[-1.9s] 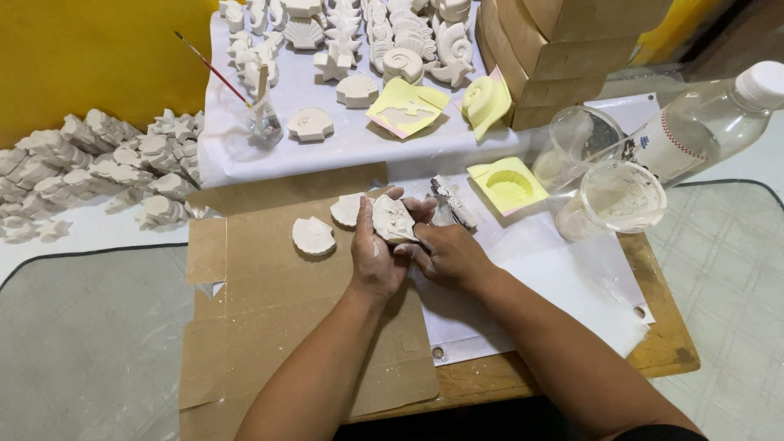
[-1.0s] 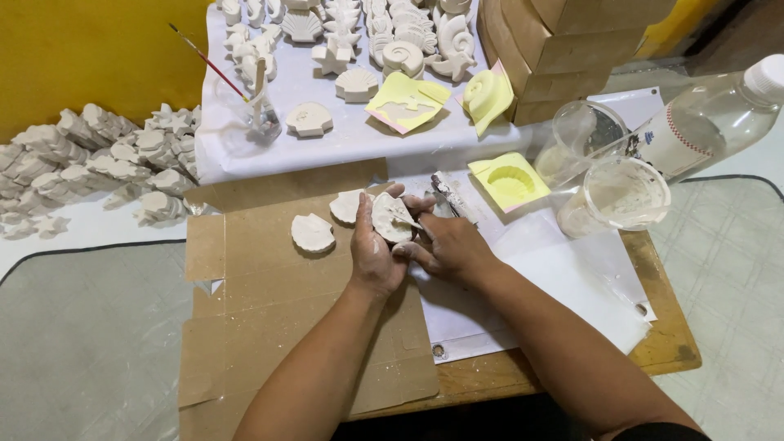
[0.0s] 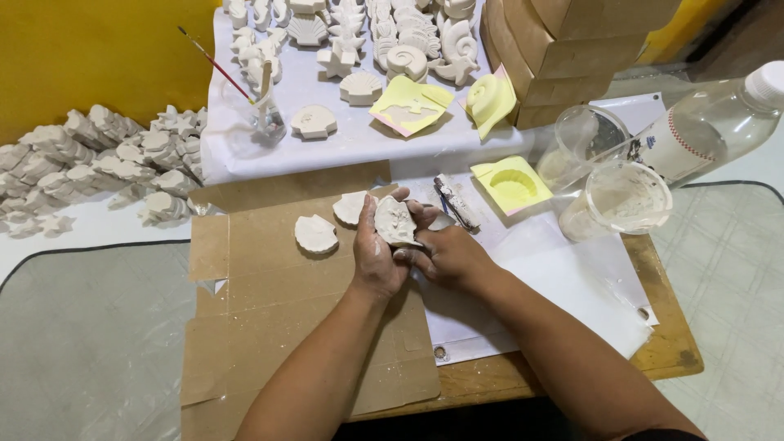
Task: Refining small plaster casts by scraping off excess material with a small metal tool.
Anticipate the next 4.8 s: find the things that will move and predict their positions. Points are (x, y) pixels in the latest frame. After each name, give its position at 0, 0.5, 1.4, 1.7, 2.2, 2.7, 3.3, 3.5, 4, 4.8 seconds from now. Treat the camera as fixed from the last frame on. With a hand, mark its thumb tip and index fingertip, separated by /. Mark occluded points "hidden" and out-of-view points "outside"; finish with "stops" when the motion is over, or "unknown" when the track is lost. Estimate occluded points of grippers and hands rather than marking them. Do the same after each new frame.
small metal scraping tool: (410, 244) (409, 245) (412, 229) (409, 245) (411, 234) (408, 250) (426, 224) (428, 215) (426, 213) (420, 231)
right hand: (402, 255)/(426, 256) (395, 251)/(423, 253) (389, 246)/(413, 251) (386, 247)/(410, 252) (394, 248)/(414, 244) (393, 248)/(418, 259) (406, 241)/(426, 233) (417, 237)/(428, 226) (406, 240)/(433, 233) (395, 233)/(418, 241)

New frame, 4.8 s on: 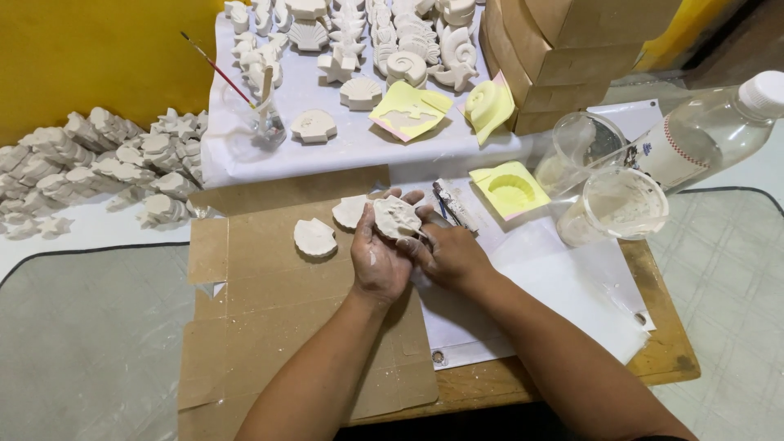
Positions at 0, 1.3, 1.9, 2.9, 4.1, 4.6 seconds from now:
small metal scraping tool: (419, 234) (412, 238) (418, 228) (415, 222) (417, 216) (411, 224)
right hand: (393, 236)/(417, 244) (386, 229)/(410, 247) (394, 243)/(422, 249) (406, 238)/(427, 233) (421, 246)/(427, 238) (414, 246)/(417, 243)

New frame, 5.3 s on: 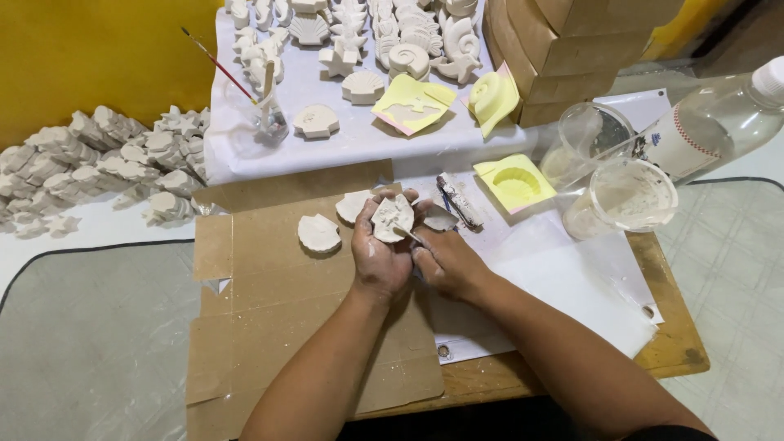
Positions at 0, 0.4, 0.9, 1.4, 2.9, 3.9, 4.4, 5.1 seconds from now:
small metal scraping tool: (409, 233) (412, 227) (412, 228) (412, 229) (410, 229) (412, 230) (411, 207) (398, 228)
left hand: (370, 201)/(390, 194) (375, 204)/(394, 195) (374, 201)/(393, 190) (375, 201)/(394, 186) (372, 205)/(390, 188) (365, 201)/(393, 179) (352, 196)/(380, 179) (358, 203)/(380, 193)
right hand: (413, 246)/(410, 249) (421, 240)/(419, 247) (418, 241)/(416, 247) (420, 243)/(418, 248) (419, 245)/(417, 253) (422, 246)/(416, 252) (420, 223)/(427, 238) (403, 239)/(412, 253)

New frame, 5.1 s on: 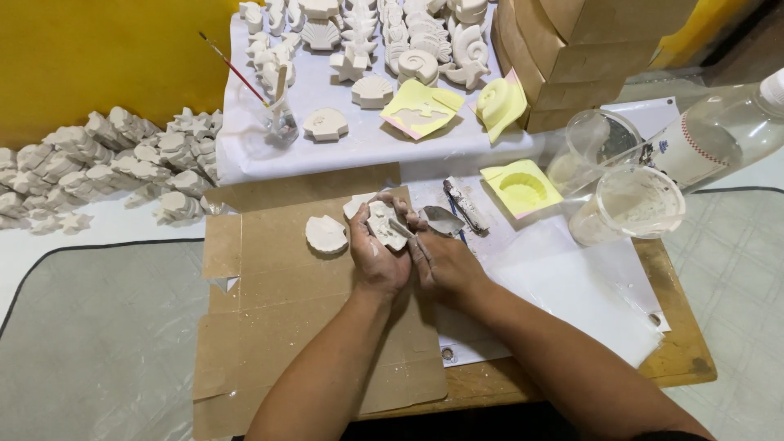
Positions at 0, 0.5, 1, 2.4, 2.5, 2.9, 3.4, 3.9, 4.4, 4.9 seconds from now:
small metal scraping tool: (404, 230) (404, 225) (399, 235) (402, 230) (400, 232) (397, 239) (468, 175) (459, 179) (469, 173) (470, 173)
left hand: (365, 205)/(388, 196) (364, 207)/(386, 198) (359, 208)/(381, 197) (361, 209)/(383, 197) (360, 209)/(383, 197) (358, 208)/(380, 196) (367, 203)/(387, 190) (383, 202)/(400, 194) stops
right hand: (409, 242)/(417, 256) (410, 240)/(417, 250) (407, 248)/(417, 257) (408, 245)/(418, 253) (406, 248)/(418, 256) (407, 252)/(415, 263) (474, 187)/(478, 202) (473, 185)/(477, 207) (471, 178)/(479, 195) (480, 202)/(484, 191)

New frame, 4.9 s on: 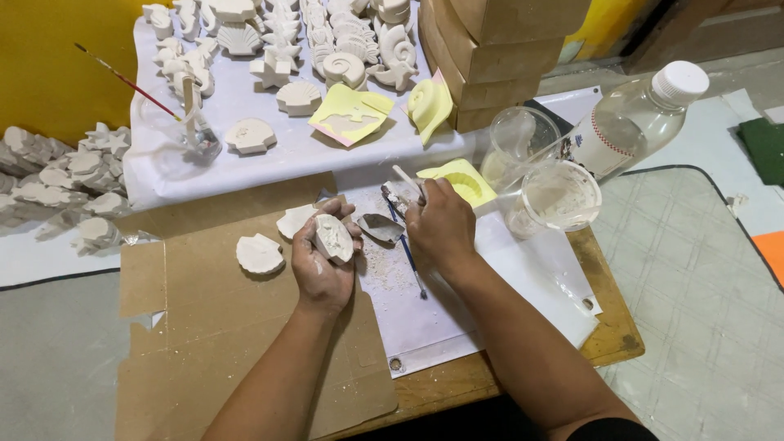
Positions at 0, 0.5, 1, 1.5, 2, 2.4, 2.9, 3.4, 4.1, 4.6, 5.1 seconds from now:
small metal scraping tool: (405, 178) (393, 189) hidden hidden hidden hidden hidden hidden hidden (401, 194) (400, 182)
curved gray sandpaper scrap: (381, 228) (381, 228) (393, 203) (395, 208) (377, 206) (369, 233) (381, 226) (377, 216) (395, 199) (372, 241) (372, 241)
left hand: (311, 221)/(336, 203) (293, 216)/(326, 194) (302, 221)/(317, 192) (310, 231)/(335, 193) (302, 217)/(330, 192) (295, 216)/(323, 194) (301, 222)/(328, 196) (308, 226)/(334, 197) (295, 220)/(325, 194) (311, 224)/(329, 195) (314, 224)/(330, 192)
right hand: (417, 206)/(421, 194) (394, 200)/(413, 209) (395, 202)/(393, 209) (394, 192)/(396, 223) (385, 206)/(378, 187) (374, 220)/(370, 227) (372, 220)/(368, 215) (381, 214)/(375, 208) (390, 206)/(391, 192) (423, 207)/(420, 201) (424, 208)/(423, 197)

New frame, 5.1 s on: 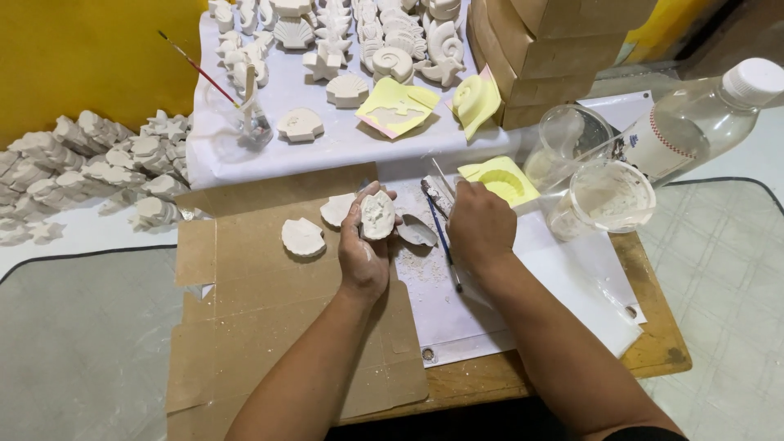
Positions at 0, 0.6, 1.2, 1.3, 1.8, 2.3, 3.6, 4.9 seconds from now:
small metal scraping tool: (442, 176) (394, 208) (390, 219) (392, 219) (392, 213) (394, 218) (397, 215) hidden
left hand: (358, 211)/(375, 182) (351, 206)/(372, 181) (356, 200)/(367, 183) (356, 202)/(367, 183) (358, 208)/(372, 185) (371, 209)/(385, 189) stops
right hand: (465, 204)/(464, 193) (412, 210)/(423, 225) (406, 226)/(409, 237) (405, 225)/(406, 235) (411, 230)/(408, 221) (391, 229)/(408, 223) (393, 221)/(411, 228) (386, 235)/(407, 243)

